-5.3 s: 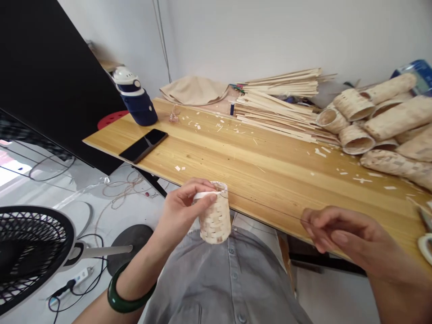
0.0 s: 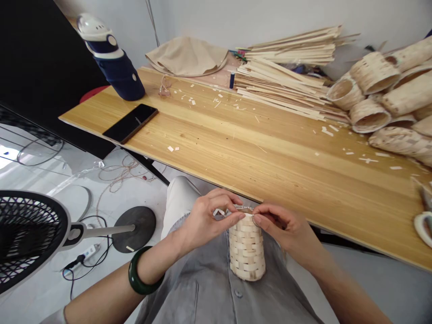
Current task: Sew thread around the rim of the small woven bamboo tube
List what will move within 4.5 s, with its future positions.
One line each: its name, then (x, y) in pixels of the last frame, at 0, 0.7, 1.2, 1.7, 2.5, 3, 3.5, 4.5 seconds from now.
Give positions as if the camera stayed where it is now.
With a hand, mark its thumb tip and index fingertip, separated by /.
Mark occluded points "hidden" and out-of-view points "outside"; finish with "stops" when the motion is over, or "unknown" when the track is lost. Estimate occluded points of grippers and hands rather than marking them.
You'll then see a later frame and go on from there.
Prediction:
small woven bamboo tube: (246, 246) (249, 248) (250, 248) (251, 250) (252, 251) (251, 251) (248, 245) (219, 207)
needle with dark thread: hidden hidden hidden (264, 217) (262, 221) (260, 220) (267, 205) hidden
thin pale rim strip: (233, 212) (250, 218) (249, 217) (248, 218) (248, 219) (248, 218) (244, 210) (211, 178)
left hand: (243, 214)/(238, 217) (252, 214)/(253, 221) (256, 219)/(255, 221) (259, 225)/(256, 225) (259, 227)/(257, 228) (259, 225)/(257, 226) (252, 215)/(252, 216) (214, 180)/(215, 182)
right hand: (253, 216)/(250, 222) (257, 219)/(255, 224) (262, 216)/(256, 221) (268, 212)/(262, 220) (267, 215)/(261, 222) (260, 216)/(255, 219) (271, 209)/(259, 201) unknown

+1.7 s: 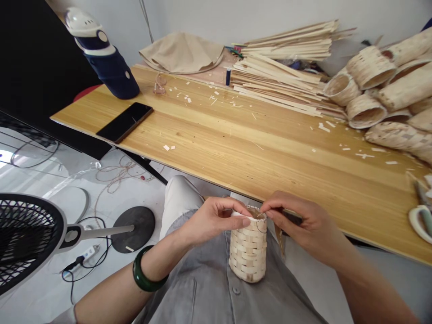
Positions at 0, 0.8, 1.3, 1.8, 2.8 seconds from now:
small woven bamboo tube: (248, 248) (249, 249) (248, 249) (245, 243) (215, 205)
needle with dark thread: (261, 214) (259, 219) (258, 218) (264, 202) hidden
thin pale rim strip: (245, 216) (245, 217) (245, 216) (241, 208) (207, 176)
left hand: (256, 223)/(253, 222) (256, 224)/(254, 225) (256, 223)/(254, 224) (249, 213)/(249, 213) (210, 178)/(211, 181)
right hand: (265, 210)/(260, 217) (264, 212)/(258, 220) (258, 214)/(253, 217) (267, 206)/(256, 199) unknown

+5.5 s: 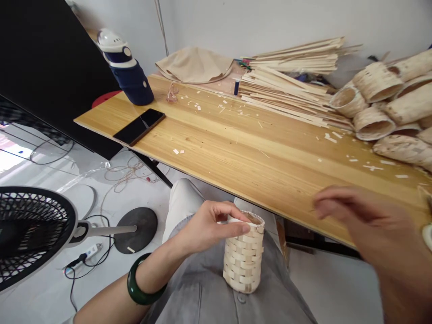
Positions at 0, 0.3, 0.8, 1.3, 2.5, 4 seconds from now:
small woven bamboo tube: (244, 254) (241, 254) (242, 256) (245, 259) (247, 260) (224, 211)
needle with dark thread: (313, 210) (256, 223) (255, 227) (257, 231) (259, 233) (294, 190)
thin pale rim strip: (240, 221) (237, 221) (239, 223) (242, 225) (245, 227) (215, 188)
left hand: (254, 227)/(252, 228) (248, 225)/(246, 226) (251, 232)/(252, 231) (254, 235)/(255, 236) (256, 233)/(253, 236) (221, 189)/(223, 188)
right hand: (315, 205)/(309, 201) (262, 221)/(253, 227) (262, 225)/(255, 233) (260, 228)/(258, 235) (256, 230)/(261, 237) (318, 188)/(311, 187)

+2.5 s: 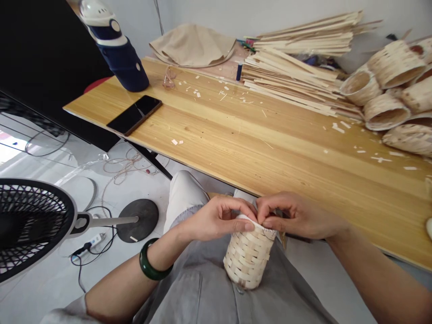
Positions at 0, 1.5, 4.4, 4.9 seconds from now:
small woven bamboo tube: (249, 253) (226, 204) (254, 246) (250, 246)
needle with dark thread: (261, 226) (297, 182) hidden (263, 215)
thin pale rim strip: (248, 220) (216, 180) (251, 212) (246, 213)
left hand: (259, 227)/(256, 229) (222, 181)/(225, 180) (260, 216)/(261, 216) (254, 219)/(258, 220)
right hand: (259, 223)/(264, 230) (323, 179)/(315, 178) unknown

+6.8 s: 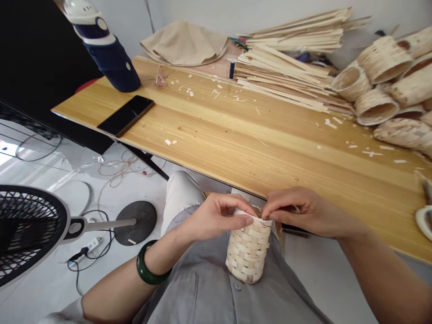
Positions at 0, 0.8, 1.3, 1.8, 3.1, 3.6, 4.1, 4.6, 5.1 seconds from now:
small woven bamboo tube: (248, 248) (248, 243) (226, 213) (229, 214) (224, 219) (220, 219) (248, 239) (248, 242) (251, 244)
needle with dark thread: (263, 219) (260, 207) (293, 185) (296, 179) hidden hidden hidden hidden hidden
thin pale rim strip: (246, 214) (245, 210) (215, 188) (219, 191) (216, 197) (211, 198) (237, 203) (242, 208) (246, 210)
left hand: (255, 222)/(259, 222) (255, 216)/(255, 216) (224, 188)/(223, 193) (231, 190)/(230, 195) (229, 195)/(229, 198) (223, 196)/(223, 199) (247, 204)/(243, 208) (241, 208)/(249, 202) (242, 214)/(249, 206)
right hand: (267, 216)/(262, 224) (262, 207)/(252, 205) (309, 190)/(301, 187) (323, 173)/(317, 168) unknown

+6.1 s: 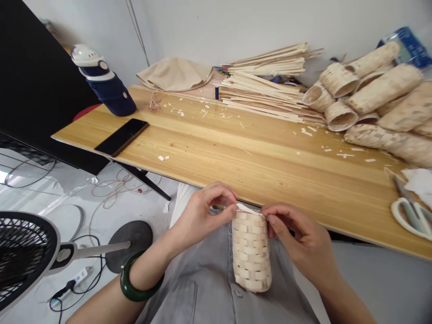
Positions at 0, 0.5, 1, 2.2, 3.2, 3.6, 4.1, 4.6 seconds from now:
small woven bamboo tube: (251, 250) (252, 248) (250, 248) (250, 251) (252, 259) stops
thin pale rim strip: (245, 208) (240, 205) (253, 211) (251, 212) (255, 221) stops
left hand: (237, 207)/(236, 208) (241, 209)/(256, 200) (243, 212)/(250, 210) (241, 215)/(246, 212) (256, 220)/(256, 222) (256, 224)/(258, 224) stops
right hand: (268, 216)/(262, 217) (271, 213)/(264, 214) (266, 213)/(261, 215) (268, 219)/(262, 220) (272, 226)/(265, 228) (280, 217)/(269, 214) (272, 221)/(266, 225) (271, 222)/(265, 227)

